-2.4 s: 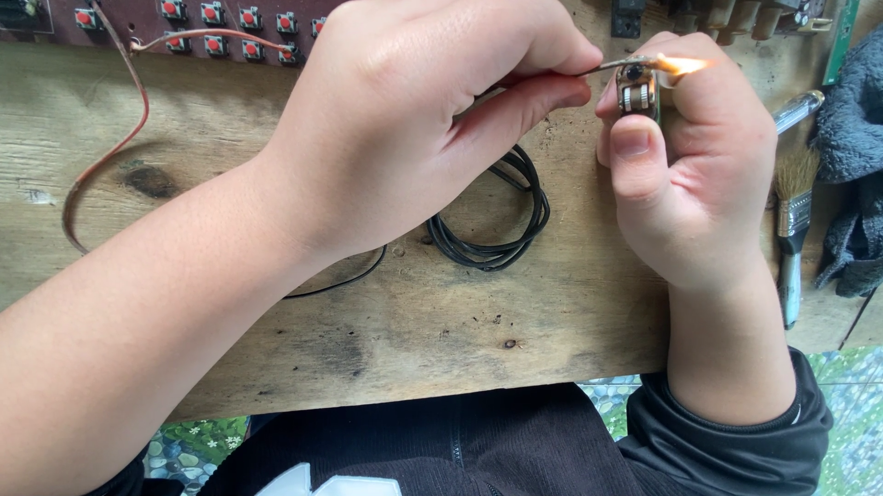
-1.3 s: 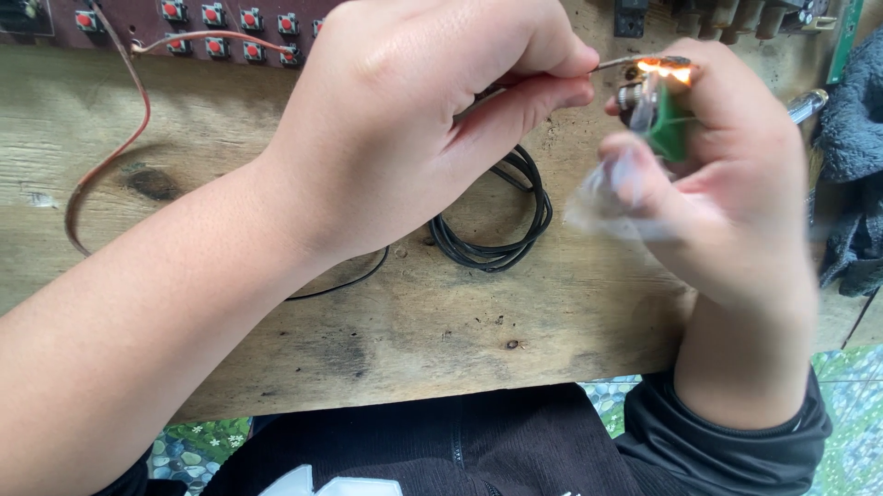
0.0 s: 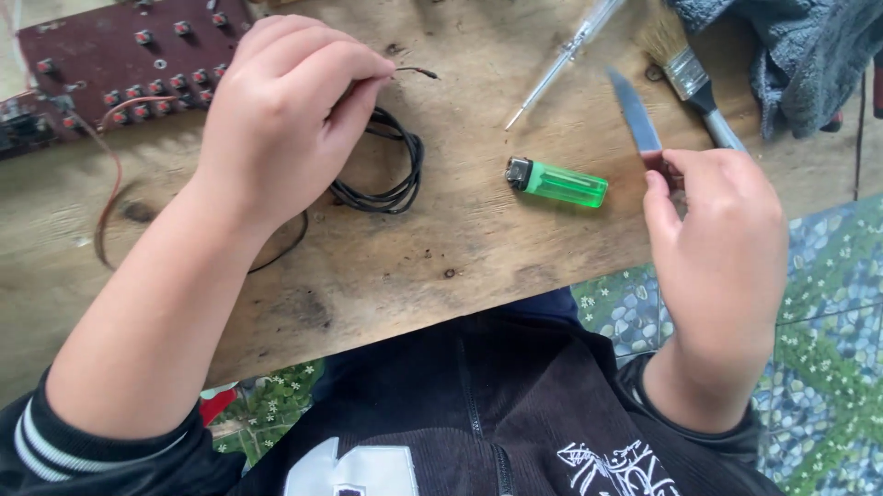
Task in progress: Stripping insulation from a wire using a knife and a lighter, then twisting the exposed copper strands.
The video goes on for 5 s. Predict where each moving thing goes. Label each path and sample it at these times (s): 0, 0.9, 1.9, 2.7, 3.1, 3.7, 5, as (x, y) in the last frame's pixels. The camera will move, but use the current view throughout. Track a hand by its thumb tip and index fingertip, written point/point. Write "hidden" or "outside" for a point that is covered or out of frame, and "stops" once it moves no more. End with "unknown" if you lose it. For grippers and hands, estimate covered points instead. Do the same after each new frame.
steel knife blade: (639, 121) hidden (475, 133) (399, 100) (395, 98) (393, 95) (396, 110)
thin reddish-brown wire: (406, 69) (404, 79) (384, 66) (366, 73) (366, 76) (365, 81) (359, 95)
left hand: (378, 66)/(379, 77) (376, 78)/(375, 86) (351, 74)/(341, 95) (344, 91)/(338, 96) (347, 97)/(341, 100) (342, 106)/(338, 108) (337, 112)/(335, 110)
right hand: (659, 180)/(658, 155) (686, 166)/(695, 164) (493, 159)/(510, 164) (417, 119)/(407, 96) (421, 119)/(404, 92) (426, 128)/(403, 98) (417, 118)/(409, 105)

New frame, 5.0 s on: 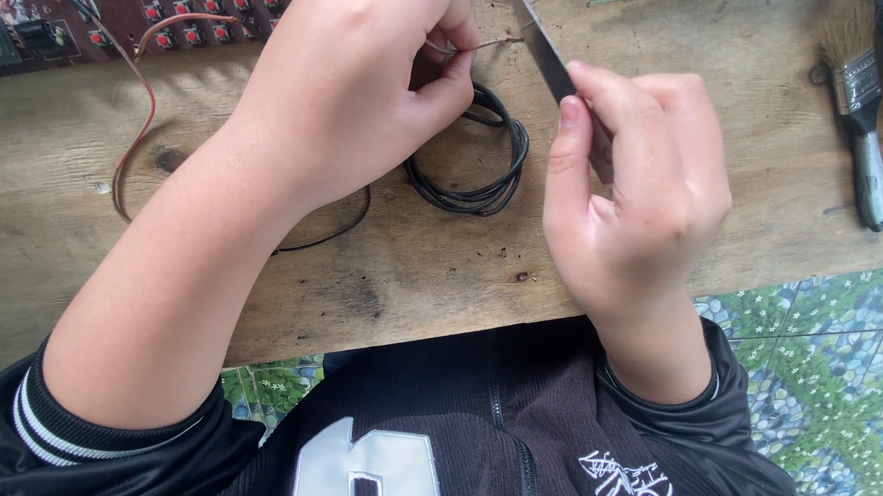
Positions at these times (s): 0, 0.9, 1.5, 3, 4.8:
steel knife blade: (557, 76) (531, 86) (526, 80) (562, 77) (571, 79)
right hand: (587, 93)/(577, 71) (545, 103)/(552, 100) (539, 108)/(542, 86) (565, 95)/(586, 121) (578, 93)/(574, 136)

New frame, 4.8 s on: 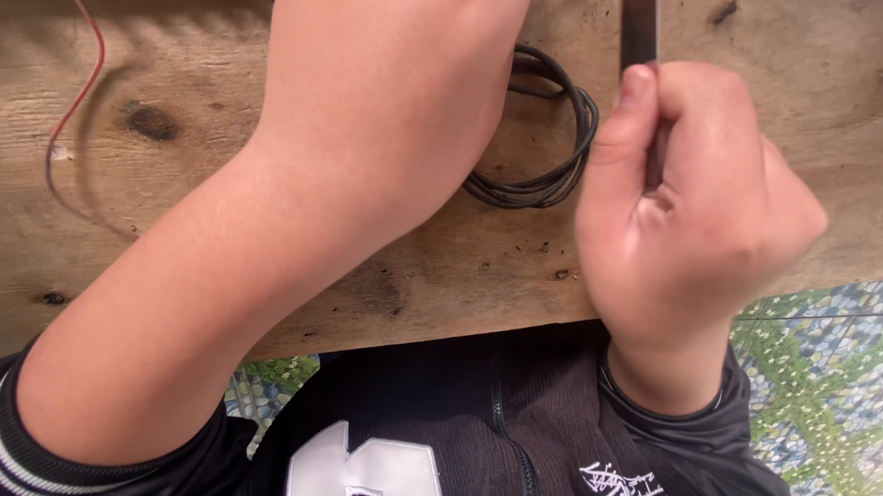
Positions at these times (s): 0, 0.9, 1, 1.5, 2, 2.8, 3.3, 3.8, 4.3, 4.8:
steel knife blade: (640, 48) (633, 178) stops
thin reddish-brown wire: hidden hidden outside outside outside (647, 28) (654, 0) outside outside outside
right hand: (664, 67)/(644, 123) (776, 128)/(773, 109) (806, 61)/(789, 33) (778, 9)/(771, 31) outside (662, 21)/(664, 22) outside/(663, 10) (674, 10)/(666, 25) outside/(666, 5) outside

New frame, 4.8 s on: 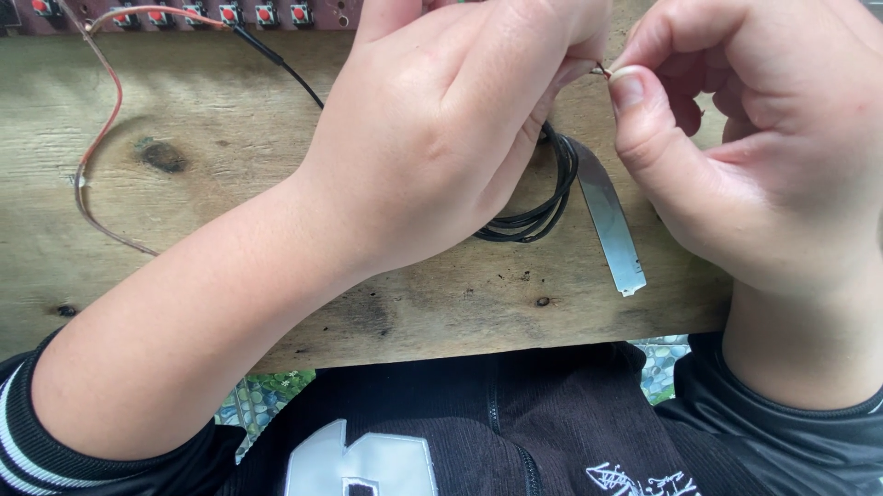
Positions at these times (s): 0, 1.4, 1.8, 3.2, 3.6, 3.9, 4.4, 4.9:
steel knife blade: (608, 219) (608, 219) (608, 219) (616, 213) (628, 236) (634, 297) (647, 342) (619, 285)
thin reddish-brown wire: (600, 69) (577, 58) (597, 68) (553, 147) (610, 85) (599, 93) (582, 77) (593, 48)
left hand: (533, 46)/(569, 69) (591, 82)/(584, 12) (566, 43)/(554, 74) (552, 153)/(572, 110) (601, 95)/(596, 105) (631, 81)/(617, 117) (590, 87)/(577, 98) (573, 78)/(572, 98)
right hand: (639, 57)/(625, 60) (618, 53)/(620, 56) (596, 69)/(615, 82) (631, 278)/(650, 242) (663, 379)/(681, 310) (618, 422)/(686, 394) (696, 425)/(711, 401) (642, 340)/(670, 377)

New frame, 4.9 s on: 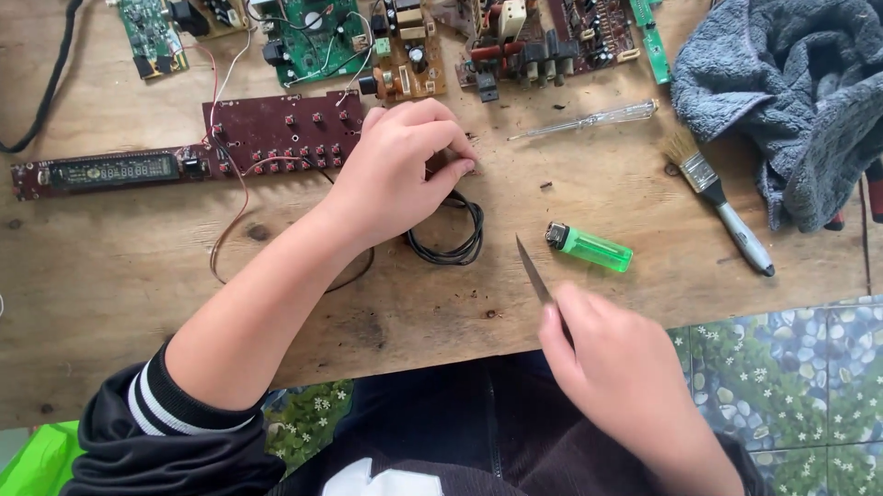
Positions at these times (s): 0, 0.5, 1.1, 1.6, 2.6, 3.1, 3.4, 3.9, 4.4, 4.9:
steel knife blade: (541, 287) (474, 176) (469, 181) (463, 166) (453, 168) (451, 165) (453, 162) (455, 167) (488, 251) (503, 248)
thin reddish-brown wire: (466, 149) (461, 164) (462, 175) (464, 171) (456, 173) (458, 172) (457, 169) (455, 164) (453, 158) (454, 148)
left hand: (463, 162)/(463, 169) (452, 163)/(443, 165) (448, 171)/(440, 177) (452, 176)/(441, 179) (443, 172)/(447, 172) (441, 170)/(449, 174) (441, 165)/(450, 180) (437, 171)/(440, 180) (435, 159)/(438, 161) (429, 146)/(442, 139)
right hand: (551, 308)/(576, 332) (488, 212)/(507, 233) (485, 205)/(515, 234) (473, 188)/(497, 208) (473, 190)/(496, 211) (472, 187)/(497, 209) (471, 180)/(500, 200) (477, 186)/(507, 209) (505, 269)/(528, 296) (468, 144)/(454, 136)

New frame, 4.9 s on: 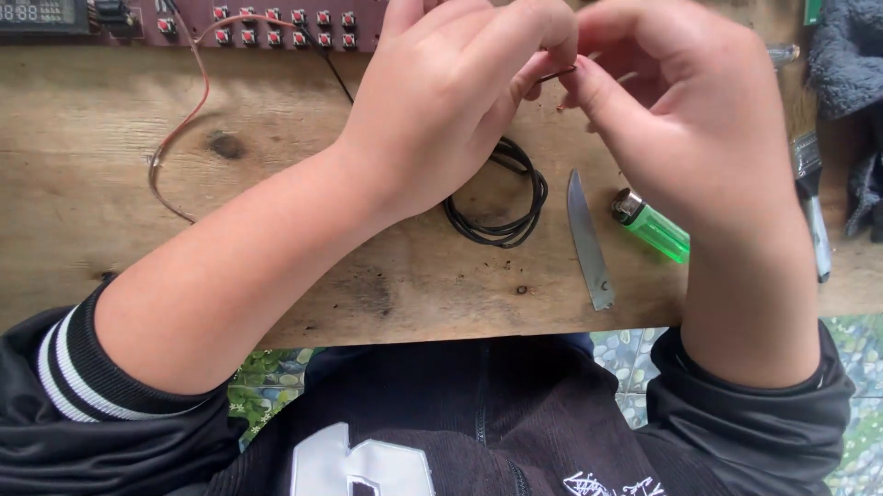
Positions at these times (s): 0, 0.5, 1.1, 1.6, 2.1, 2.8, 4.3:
thin reddish-brown wire: (555, 74) (549, 68) (560, 68) (569, 47) (576, 62) (570, 66) (591, 82)
left hand: (516, 63)/(552, 58) (524, 61)/(572, 27) (526, 33)/(556, 28) (528, 37)/(548, 43) (541, 49)/(557, 51) (554, 30)/(538, 58) (567, 34)/(560, 64)
right hand: (573, 70)/(555, 54) (564, 59)/(570, 54) (594, 72)/(609, 56) (642, 11)/(655, 4) (595, 47)/(611, 38) (589, 68)/(592, 64) (634, 77)/(635, 88)

